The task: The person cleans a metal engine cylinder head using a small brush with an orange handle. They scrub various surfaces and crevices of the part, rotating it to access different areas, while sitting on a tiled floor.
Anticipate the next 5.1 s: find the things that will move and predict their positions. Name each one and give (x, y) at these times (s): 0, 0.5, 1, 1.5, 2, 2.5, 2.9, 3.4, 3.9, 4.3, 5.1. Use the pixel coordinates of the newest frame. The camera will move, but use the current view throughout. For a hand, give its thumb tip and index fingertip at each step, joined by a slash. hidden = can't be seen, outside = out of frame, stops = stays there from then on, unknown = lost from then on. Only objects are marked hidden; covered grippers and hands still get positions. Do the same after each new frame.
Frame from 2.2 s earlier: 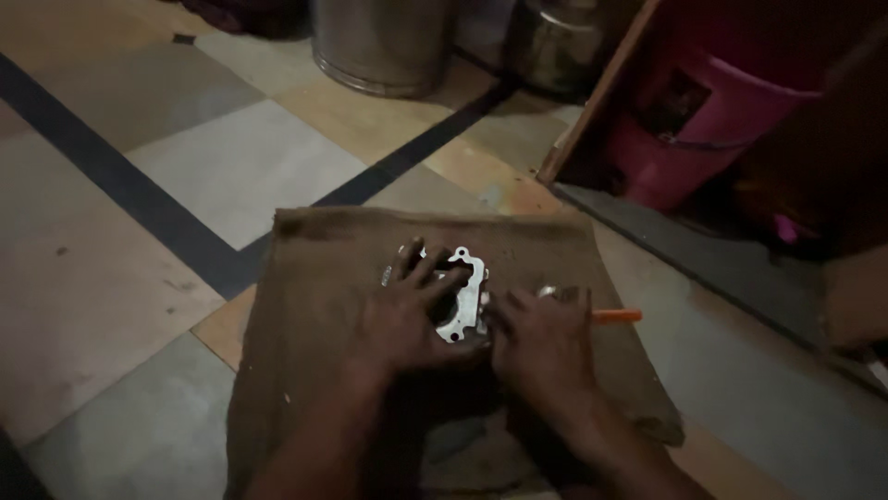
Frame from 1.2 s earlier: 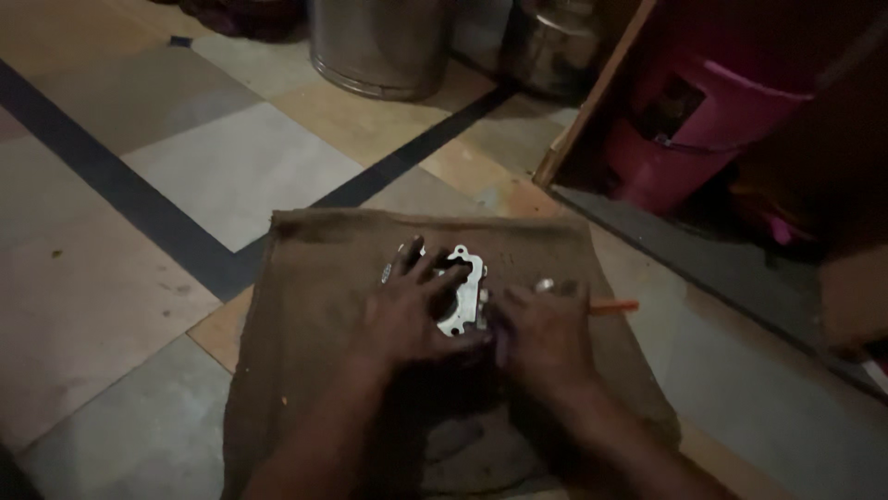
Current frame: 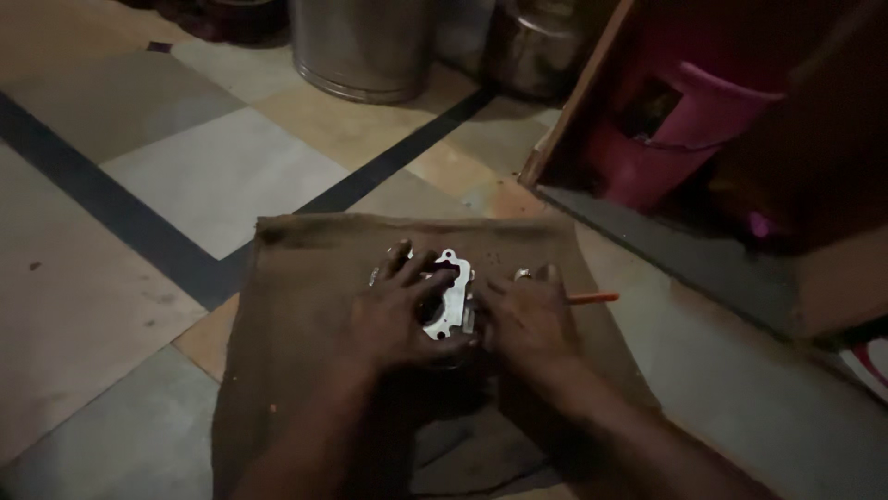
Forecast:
small orange-handled brush: (570, 300) (561, 282) (556, 296) (590, 285) (538, 348) (484, 412) (488, 416) (493, 421) (498, 427) hidden hidden
left hand: (460, 340)/(449, 271) (463, 343)/(450, 272) (459, 344)/(448, 273) (464, 342)/(454, 274) (464, 320)/(458, 267) (452, 306)/(454, 269) (451, 304)/(453, 269) (452, 308)/(453, 270) (450, 310)/(450, 270) (449, 313)/(449, 273) (453, 302)/(451, 265)
right hand: (481, 312)/(473, 292) (479, 318)/(472, 289) (485, 315)/(473, 289) (502, 314)/(494, 284) (507, 334)/(497, 313) (488, 340)/(490, 323) (484, 330)/(487, 311) (486, 332)/(488, 321) (486, 321)/(491, 318) (484, 335)/(490, 325) (490, 337)/(491, 316)

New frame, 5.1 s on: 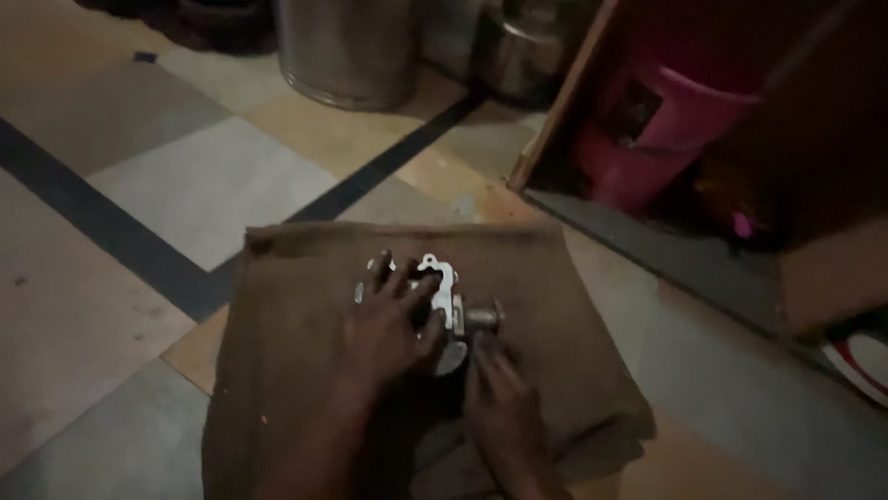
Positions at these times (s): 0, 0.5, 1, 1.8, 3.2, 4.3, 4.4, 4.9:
left hand: (441, 312)/(439, 274) (442, 322)/(440, 285) (440, 321)/(438, 278) (439, 320)/(435, 280) (440, 321)/(439, 282) (418, 332)/(440, 284) (418, 330)/(440, 283) (419, 324)/(437, 280)
right hand: (480, 346)/(480, 324) (480, 349)/(480, 329) (483, 345)/(485, 331) (485, 349)/(490, 348) (488, 353)/(486, 342) (486, 336)/(480, 317) (477, 333)/(467, 314) (476, 340)/(470, 324)

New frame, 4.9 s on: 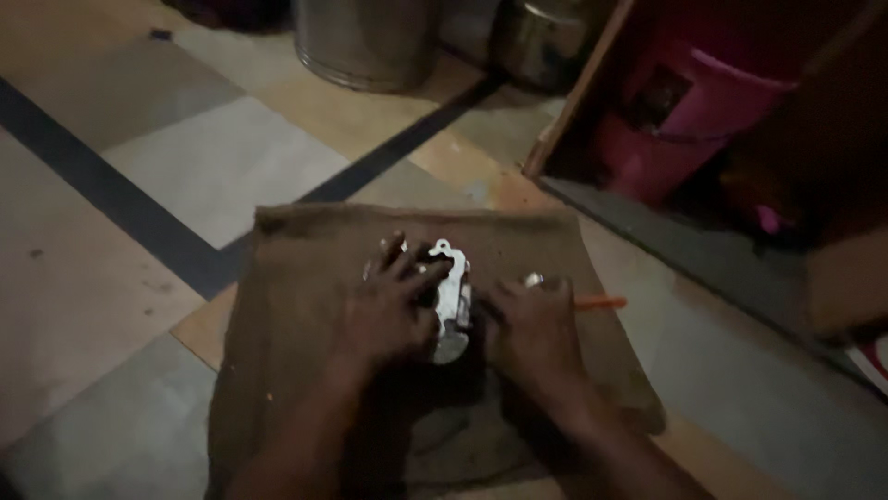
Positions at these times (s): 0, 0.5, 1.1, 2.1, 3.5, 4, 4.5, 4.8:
small orange-handled brush: (576, 303) (582, 329) (568, 313) (565, 305) (545, 321) (549, 325) (544, 322) (542, 316)
right hand: (485, 328)/(479, 312) (487, 326)/(480, 311) (484, 313)/(483, 298) (483, 316)/(470, 290) (484, 316)/(483, 305) (481, 321)/(478, 319) stops

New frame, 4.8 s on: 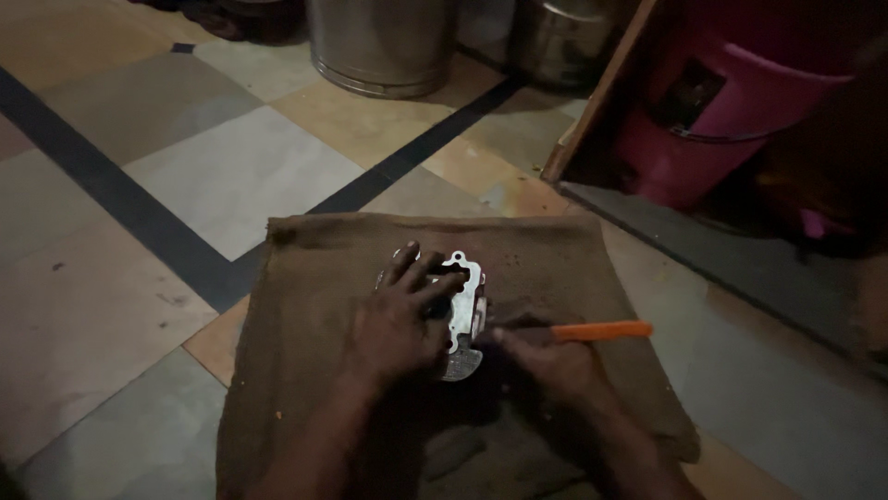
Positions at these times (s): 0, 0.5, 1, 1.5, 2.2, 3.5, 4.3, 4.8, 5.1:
left hand: (439, 321)/(466, 279) (438, 323)/(465, 279) (436, 321)/(465, 278) (441, 320)/(465, 276) (438, 321)/(465, 275) (437, 301)/(451, 269) (428, 305)/(450, 272) stops
right hand: (500, 339)/(503, 335) (509, 335)/(508, 327) (510, 329)/(514, 328) (508, 330)/(508, 326) (509, 335)/(508, 324) (506, 326)/(502, 309) (483, 323)/(480, 318) (479, 325)/(477, 325) (490, 322)/(487, 324)

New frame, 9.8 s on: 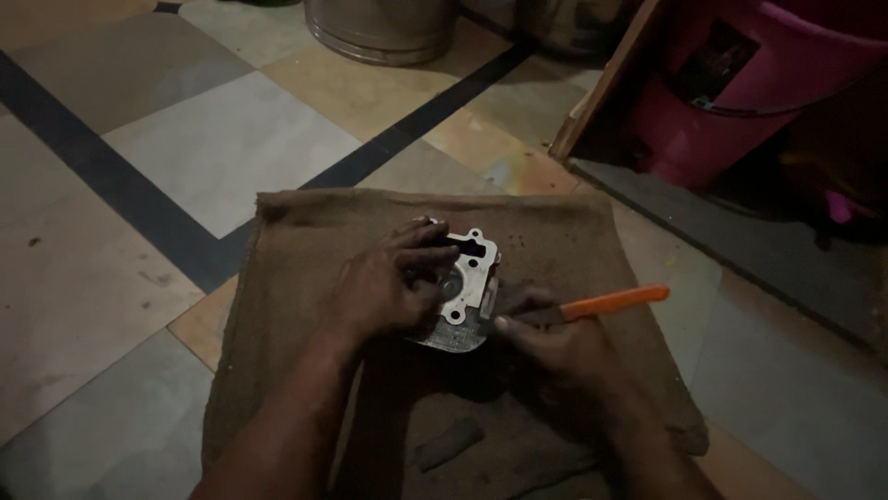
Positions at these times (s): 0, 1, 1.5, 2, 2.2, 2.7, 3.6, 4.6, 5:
small orange-handled brush: (574, 310) (565, 295) (556, 297) (560, 295) (558, 303) (560, 295) (558, 299) (631, 356) (610, 369)
left hand: (431, 287)/(453, 255) (429, 287)/(450, 255) (426, 286)/(451, 257) (431, 290)/(452, 257) (434, 289)/(452, 258) (433, 288)/(453, 257) (437, 286)/(457, 254) (401, 294)/(384, 287) (401, 292)/(398, 281)
right hand: (490, 325)/(493, 314) (502, 320)/(503, 313) (490, 326)/(489, 324) (487, 327)/(485, 322) (488, 329)/(486, 327) (493, 325)/(492, 323) (492, 328)/(492, 322) (552, 373)/(559, 338) (530, 366)/(529, 339)

